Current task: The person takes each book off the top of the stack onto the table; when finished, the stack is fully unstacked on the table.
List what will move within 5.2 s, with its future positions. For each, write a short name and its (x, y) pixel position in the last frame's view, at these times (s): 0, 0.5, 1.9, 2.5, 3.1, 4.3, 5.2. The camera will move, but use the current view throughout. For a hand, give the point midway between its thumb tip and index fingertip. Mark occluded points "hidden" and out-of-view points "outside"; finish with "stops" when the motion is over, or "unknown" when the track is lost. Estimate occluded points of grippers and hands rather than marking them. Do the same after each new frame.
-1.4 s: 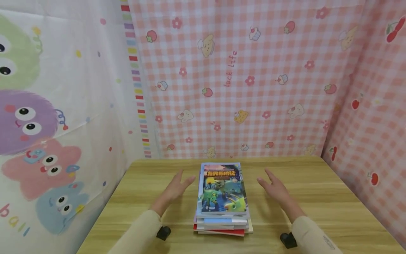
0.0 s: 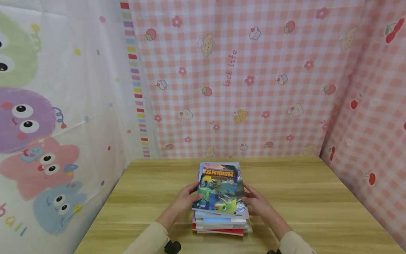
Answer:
dark green adventure comic book: (218, 188) (217, 189) (177, 172) (183, 177) stops
light blue fairy tale book with a girl in a blue dress: (242, 207) (242, 207) (242, 207) (242, 207) (219, 189) (177, 170) (147, 177)
left hand: (201, 185) (201, 187) (166, 172) (174, 172) (201, 193) (160, 175) (131, 177)

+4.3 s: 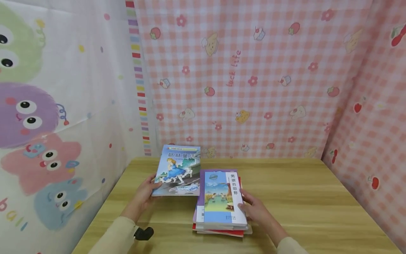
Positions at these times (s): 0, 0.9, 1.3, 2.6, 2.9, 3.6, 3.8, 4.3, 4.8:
light blue fairy tale book with a girl in a blue dress: (178, 170) (148, 176) (152, 178) stops
blue and white book with a field scene: (223, 197) (223, 197) (223, 197) (217, 200) (208, 203) (173, 221) (178, 219) (179, 222) (182, 226)
left hand: (161, 175) (132, 176) (141, 169) (201, 193) (194, 194) (161, 212) (164, 214) (166, 213) (173, 198)

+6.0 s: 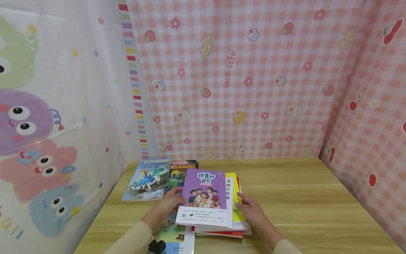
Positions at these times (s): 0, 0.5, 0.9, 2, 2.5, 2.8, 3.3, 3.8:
purple book with cartoon children: (202, 197) (200, 198) (194, 197) hidden (128, 228) stops
pink and white book with a whale sea scene: (228, 200) (228, 200) (228, 200) (228, 200) (228, 200) (228, 200) (228, 200) (217, 201)
left hand: (186, 192) (182, 190) (176, 190) unknown

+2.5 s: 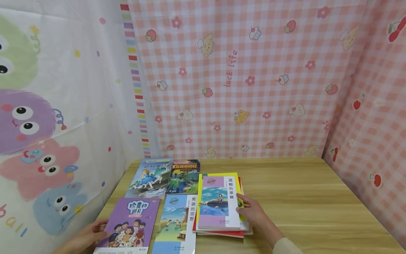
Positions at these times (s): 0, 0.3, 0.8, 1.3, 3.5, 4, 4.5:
pink and white book with a whale sea scene: (219, 201) (219, 201) (219, 201) (217, 201) (262, 175) stops
yellow book: (219, 175) (219, 175) (219, 175) (219, 175) (219, 175) (219, 175) (222, 200)
left hand: (116, 221) (125, 209) (162, 190) (195, 194) (200, 198) (202, 197) (205, 199)
right hand: (235, 198) (235, 197) (235, 195) (235, 196) (273, 167) (252, 175) (239, 194)

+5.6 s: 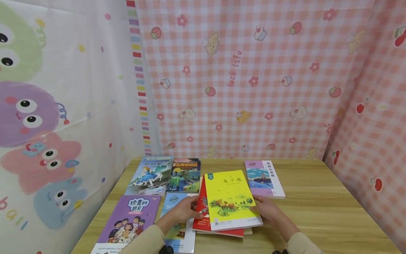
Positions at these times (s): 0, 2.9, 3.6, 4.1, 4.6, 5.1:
yellow book: (232, 199) (301, 181) stops
red book with a white title label: (204, 212) (204, 212) (231, 205) (234, 205) (238, 207) (248, 206)
left hand: (201, 202) (202, 203) (207, 205) (208, 203) (209, 205) (210, 206)
right hand: (248, 198) (298, 166) (244, 193) (247, 193) (253, 193) (262, 190)

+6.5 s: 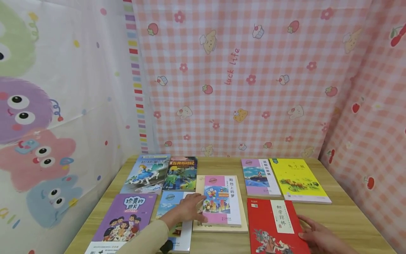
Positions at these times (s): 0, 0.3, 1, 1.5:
right hand: (292, 220) (287, 208) (240, 195) (233, 193)

